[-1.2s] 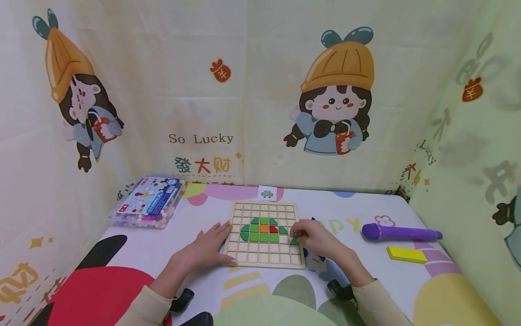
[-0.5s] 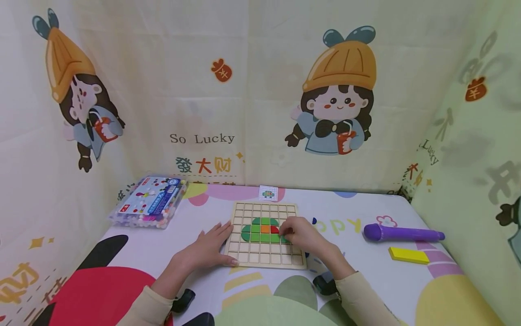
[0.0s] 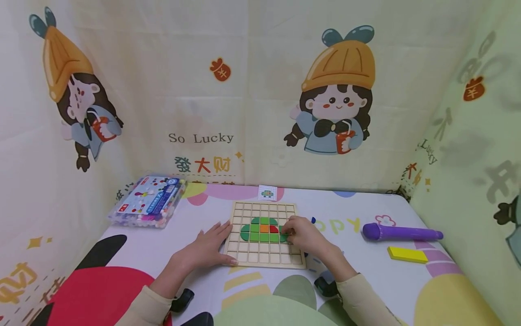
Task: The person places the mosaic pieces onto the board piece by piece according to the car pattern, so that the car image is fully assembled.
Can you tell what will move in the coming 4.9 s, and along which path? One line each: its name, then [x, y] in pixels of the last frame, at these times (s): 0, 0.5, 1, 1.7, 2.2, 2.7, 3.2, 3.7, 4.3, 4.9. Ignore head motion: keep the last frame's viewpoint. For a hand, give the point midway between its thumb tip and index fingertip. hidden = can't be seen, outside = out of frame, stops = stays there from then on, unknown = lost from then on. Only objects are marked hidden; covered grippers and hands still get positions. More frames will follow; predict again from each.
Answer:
blue semicircle mosaic piece: [322, 258] [322, 258] [322, 258] [320, 258] [318, 258] [317, 259] [311, 257] [296, 254] [277, 249] [274, 250]
right hand: [285, 238] [286, 238] [302, 236] [318, 254] [319, 259] [317, 262] [310, 259] [299, 257] [279, 251] [274, 252]

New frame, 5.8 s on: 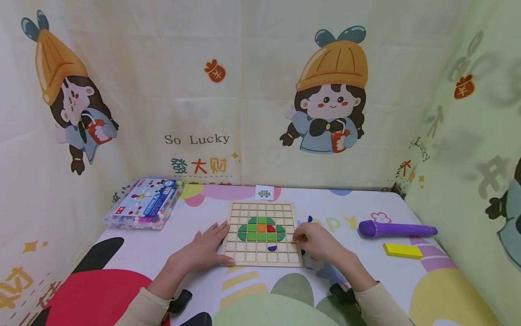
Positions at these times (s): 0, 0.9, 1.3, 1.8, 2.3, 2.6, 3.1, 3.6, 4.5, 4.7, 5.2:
blue semicircle mosaic piece: [303, 252] [303, 250] [300, 246] [282, 240] [271, 241] stops
right hand: [296, 245] [302, 255] [301, 252] [286, 242] [272, 242] [270, 245] [271, 246] [281, 243] [318, 240] [323, 244] [323, 247]

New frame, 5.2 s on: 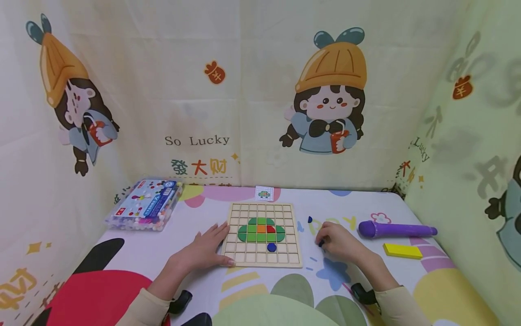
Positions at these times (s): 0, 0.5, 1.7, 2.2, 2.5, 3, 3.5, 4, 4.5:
blue semicircle mosaic piece: [322, 243] [322, 242] [276, 239] [255, 245] [251, 248] stops
right hand: [322, 248] [322, 247] [276, 241] [255, 247] [250, 249] [250, 249] [272, 231] [299, 218] [311, 219]

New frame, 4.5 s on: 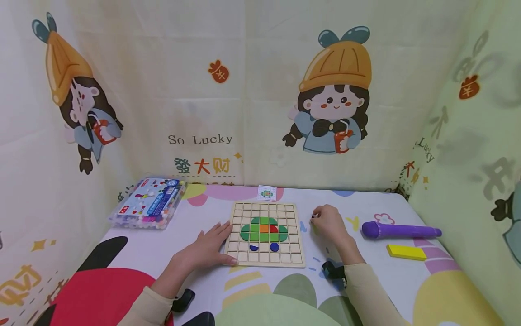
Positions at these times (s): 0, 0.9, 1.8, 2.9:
blue semicircle mosaic piece: [313, 217] [301, 222] [261, 237] hidden
right hand: [314, 219] [304, 224] [263, 238] unknown

